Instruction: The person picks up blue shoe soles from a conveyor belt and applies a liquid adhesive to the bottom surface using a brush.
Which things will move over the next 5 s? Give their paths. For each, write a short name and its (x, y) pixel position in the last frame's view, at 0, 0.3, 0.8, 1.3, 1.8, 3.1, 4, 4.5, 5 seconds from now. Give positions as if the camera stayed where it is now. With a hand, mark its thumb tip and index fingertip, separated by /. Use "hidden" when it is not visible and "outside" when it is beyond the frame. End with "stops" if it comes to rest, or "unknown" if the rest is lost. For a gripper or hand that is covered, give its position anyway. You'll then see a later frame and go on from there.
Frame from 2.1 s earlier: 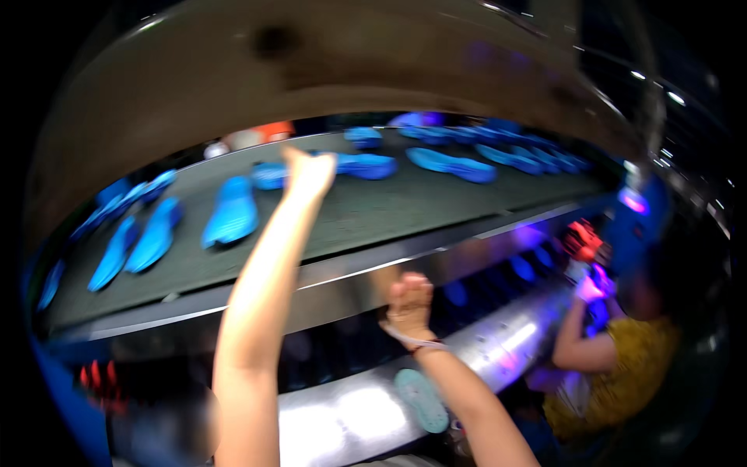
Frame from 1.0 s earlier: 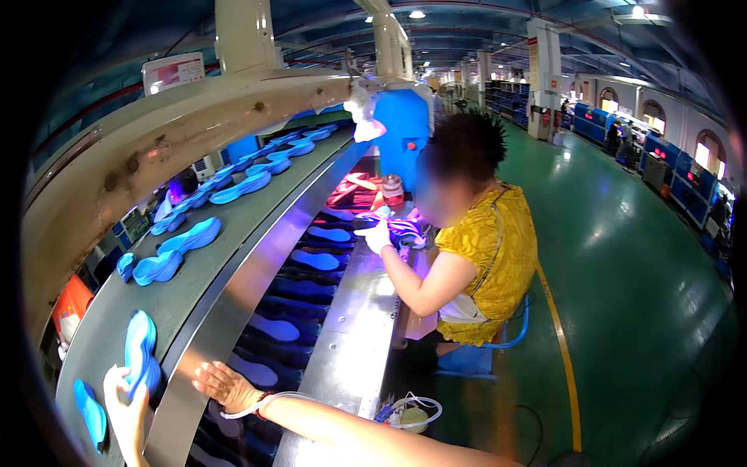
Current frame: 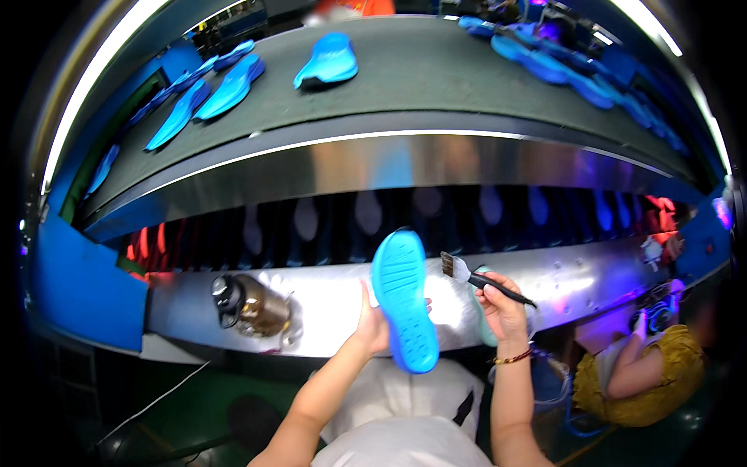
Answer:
blue shoe sole: (404, 300) (413, 316) (417, 308) (418, 309) (403, 292) (365, 264) (361, 233) (443, 259) (441, 312)
black-handled glue brush: (481, 280) (447, 283) (428, 300) (457, 292) (467, 327) (446, 325) (460, 312) (456, 345) (480, 356)
left hand: (357, 280)/(417, 283) (369, 296)/(430, 295) (378, 293)/(420, 285) (370, 282)/(427, 279) (350, 275)/(426, 272) (314, 256)/(368, 234) (316, 265)/(366, 227) (392, 286)/(423, 269) (422, 306)/(435, 306)
right hand: (488, 290)/(487, 275) (452, 284)/(449, 274) (420, 302)/(419, 287) (447, 299)/(445, 284) (458, 340)/(451, 328) (433, 334)/(426, 321) (449, 311)/(439, 302) (450, 359)/(446, 345) (465, 368)/(455, 360)

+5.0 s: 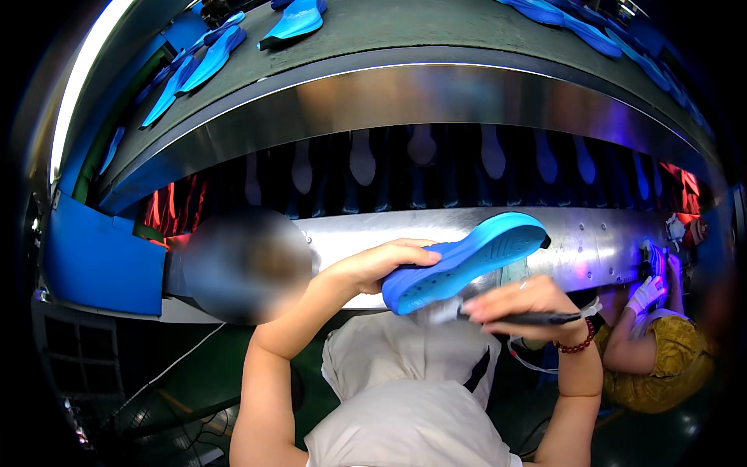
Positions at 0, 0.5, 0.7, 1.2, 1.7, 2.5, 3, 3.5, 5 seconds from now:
blue shoe sole: (462, 264) (439, 268) (433, 263) (431, 262) (417, 246) (401, 207) (439, 184) (445, 178) (466, 240)
black-handled glue brush: (502, 315) (498, 324) (492, 299) (478, 258) (465, 309) (493, 278) (492, 278) (489, 279) (487, 268)
left hand: (442, 254)/(456, 258) (394, 248)/(425, 251) (373, 234)/(412, 242) (384, 221)/(448, 228) (369, 213)/(436, 208) (339, 182)/(417, 167) (379, 216)/(437, 190) (396, 197)/(434, 183) (423, 228)/(453, 234)
right hand: (485, 327)/(475, 317) (493, 326)/(486, 317) (492, 312)/(485, 298) (466, 266)/(464, 254) (449, 307)/(445, 293) (484, 303)/(479, 286) (494, 284)/(492, 271) (478, 303)/(477, 289) (480, 270)/(476, 263)

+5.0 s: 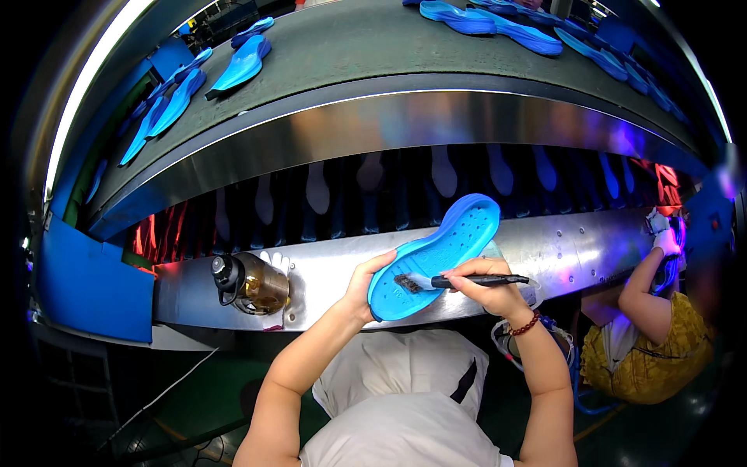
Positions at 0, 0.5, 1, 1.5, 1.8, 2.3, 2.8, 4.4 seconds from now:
blue shoe sole: (437, 257) (418, 257) (369, 89) (322, 42) stops
black-handled glue brush: (460, 281) (455, 249) (538, 211) hidden hidden hidden hidden hidden
left hand: (394, 248)/(425, 252) (389, 248)/(416, 249) (290, 99)/(351, 77) (107, 383)/(149, 385) unknown
right hand: (453, 285)/(449, 278) (451, 250)/(453, 241) (542, 199)/(531, 198) (485, 151)/(502, 123) (489, 150)/(507, 127) (490, 148)/(506, 127) (490, 148)/(505, 127) (498, 145)/(512, 129)

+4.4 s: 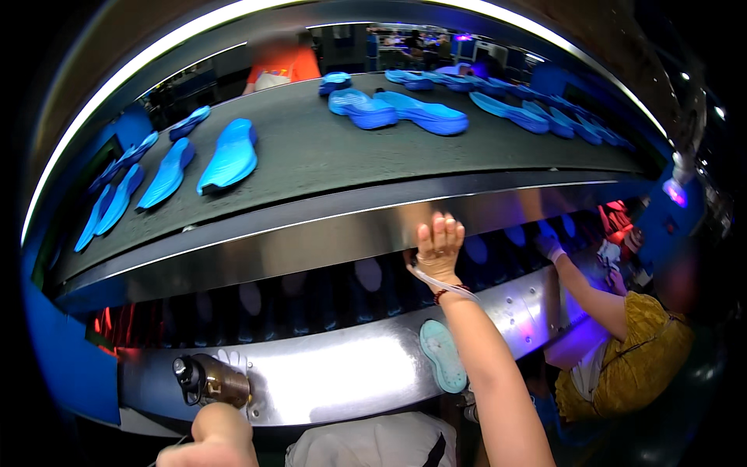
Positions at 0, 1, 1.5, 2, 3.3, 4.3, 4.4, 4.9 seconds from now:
right hand: (415, 239)/(423, 225) (419, 236)/(430, 223) (422, 231)/(431, 224) (418, 238)/(428, 223) (420, 236)/(431, 228) (434, 232)/(443, 227) stops

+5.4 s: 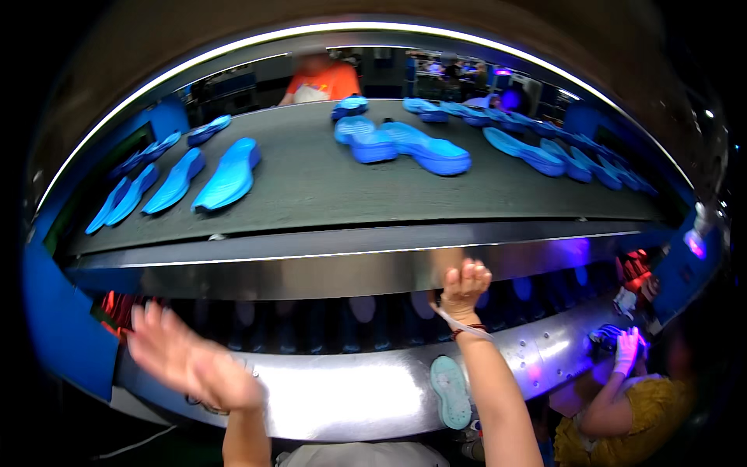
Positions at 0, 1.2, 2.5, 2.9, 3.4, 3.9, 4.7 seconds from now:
left hand: (220, 355)/(166, 319) (335, 425)/(338, 432) (309, 396)/(335, 399) (316, 400)/(333, 402) (325, 418)/(332, 405) (328, 415)/(336, 404) (333, 417)/(342, 402)
right hand: (440, 272)/(449, 268) (448, 273)/(458, 271) (453, 276)/(473, 268) (459, 274)/(473, 267) (459, 275)/(478, 268) (461, 276)/(482, 266) (465, 275)/(486, 265)

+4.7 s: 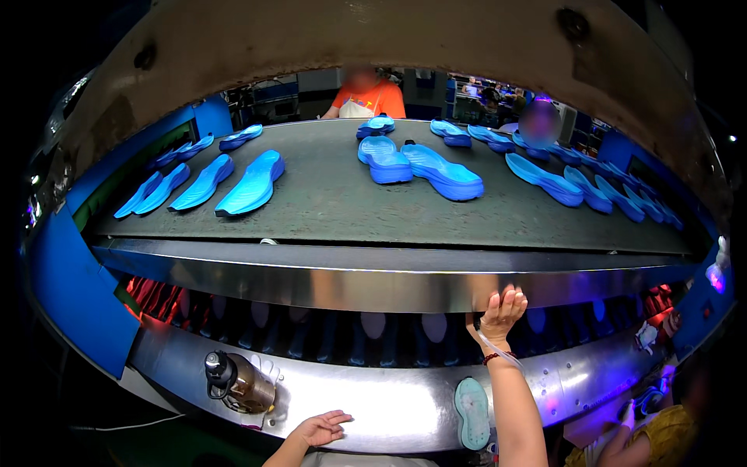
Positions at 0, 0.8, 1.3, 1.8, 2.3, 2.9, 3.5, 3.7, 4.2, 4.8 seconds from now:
black-handled glue brush: hidden hidden hidden hidden hidden hidden hidden hidden (487, 374) (475, 385)
blue shoe sole: (384, 160) (384, 160) (384, 160) (384, 160) (384, 160) (386, 167) (521, 198) (484, 227) (397, 425) (434, 408)
left hand: (331, 427)/(343, 413) (334, 429)/(344, 414) (335, 426)/(350, 412) (354, 432)/(362, 424) (423, 317)/(426, 337) (394, 192)/(384, 166) (531, 228)/(520, 214) (479, 245)/(461, 233) (370, 427)/(422, 424) (393, 384)/(451, 387)
right hand: (476, 301)/(494, 293) (480, 301)/(499, 294) (481, 301)/(501, 293) (485, 302)/(509, 295) (493, 298)/(506, 294) (498, 298)/(507, 295) (489, 301)/(511, 294) (488, 316)/(513, 297) (498, 364)/(481, 365) (476, 384)/(472, 377)

